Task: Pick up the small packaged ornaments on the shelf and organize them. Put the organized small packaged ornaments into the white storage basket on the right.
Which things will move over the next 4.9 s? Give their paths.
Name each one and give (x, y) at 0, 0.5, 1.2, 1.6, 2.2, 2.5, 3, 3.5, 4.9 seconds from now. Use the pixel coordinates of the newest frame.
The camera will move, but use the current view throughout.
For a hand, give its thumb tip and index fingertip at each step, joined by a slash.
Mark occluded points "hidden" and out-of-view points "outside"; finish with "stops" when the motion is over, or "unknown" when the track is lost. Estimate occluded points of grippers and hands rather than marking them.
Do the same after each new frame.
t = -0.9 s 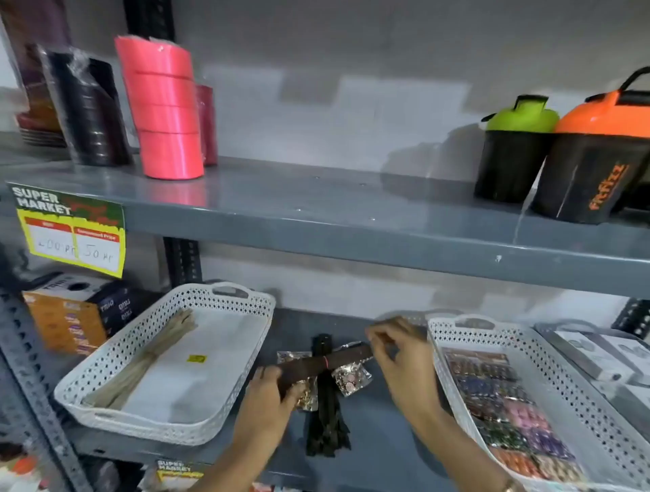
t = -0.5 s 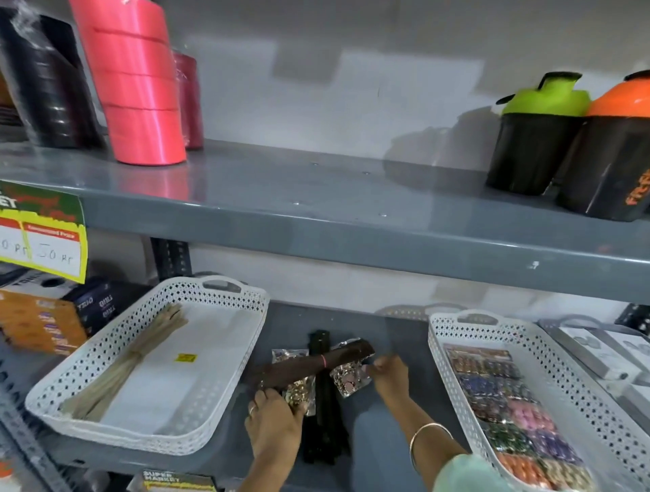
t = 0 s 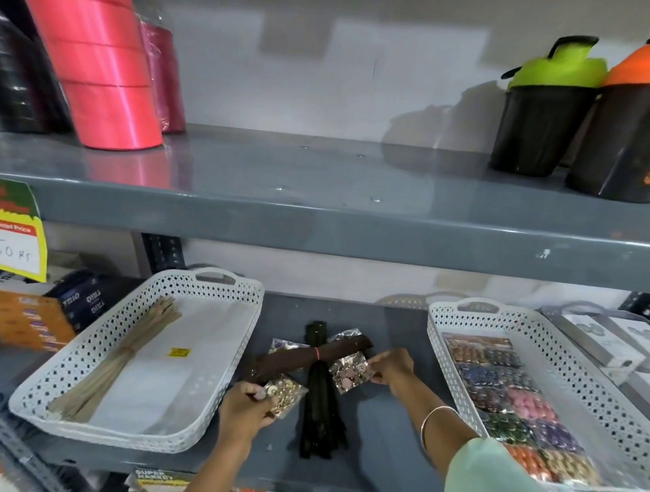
brown zipper bundle: (313, 354) (313, 354) (313, 354) (313, 354) (313, 354) (313, 354) (313, 354) (324, 350) (268, 351)
black zipper bundle: (320, 392) (320, 392) (320, 392) (320, 392) (320, 392) (320, 392) (320, 392) (320, 392) (288, 383)
packet of gold ornaments: (283, 395) (377, 413) (392, 426) stops
packet of pink ornaments: (350, 371) (407, 373) (412, 379) stops
packet of blue ornaments: (286, 346) (286, 346) (286, 346) (286, 346) (288, 332) (331, 329) (382, 388) (373, 389) (373, 389)
packet of dark ornaments: (346, 335) (346, 335) (346, 335) (345, 337) (375, 316) (409, 346) (427, 409) (438, 408) (438, 408)
left hand: (273, 402)/(265, 398) (361, 418)/(361, 405) (314, 336)/(314, 333) (279, 340)/(283, 343) (285, 321)/(289, 320) (323, 321)/(327, 321) (374, 374)/(376, 375) (316, 342)/(311, 341) (258, 360)/(265, 363)
right hand: (374, 373)/(371, 368) (434, 355)/(424, 356) (394, 333)/(391, 335) (356, 331)/(358, 332) (385, 309)/(390, 313) (421, 334)/(421, 334) (442, 372)/(433, 363) (363, 372)/(353, 381) (289, 371)/(299, 373)

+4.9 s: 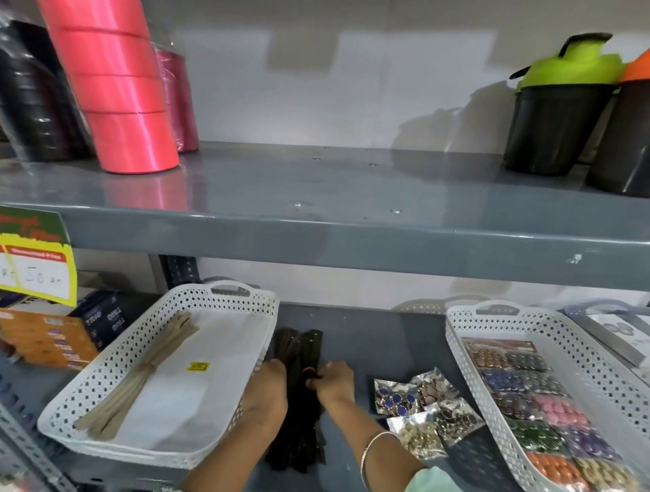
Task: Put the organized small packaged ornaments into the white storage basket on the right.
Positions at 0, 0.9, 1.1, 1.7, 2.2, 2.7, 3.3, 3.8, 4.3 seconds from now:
brown zipper bundle: (285, 363) (276, 375) stops
packet of gold ornaments: (417, 435) (403, 435) (417, 416) (583, 430) stops
packet of pink ornaments: (434, 387) (434, 387) (434, 387) (434, 387) (434, 387) (434, 387) (445, 338) (565, 382) (567, 396)
packet of blue ornaments: (397, 398) (397, 399) (397, 378) (472, 406) (532, 429) stops
packet of dark ornaments: (456, 419) (456, 419) (456, 419) (456, 419) (456, 419) (456, 419) (430, 383) (521, 372) (519, 390)
left hand: (275, 372)/(283, 376) (371, 382)/(378, 392) (379, 364)/(384, 366) unknown
right hand: (307, 383)/(318, 385) (419, 437)/(425, 439) (452, 416)/(450, 412) (617, 429)/(613, 428) (559, 354)/(556, 353) (434, 364)/(425, 362) (458, 329)/(455, 325) (572, 369)/(566, 373) (569, 384)/(565, 383)

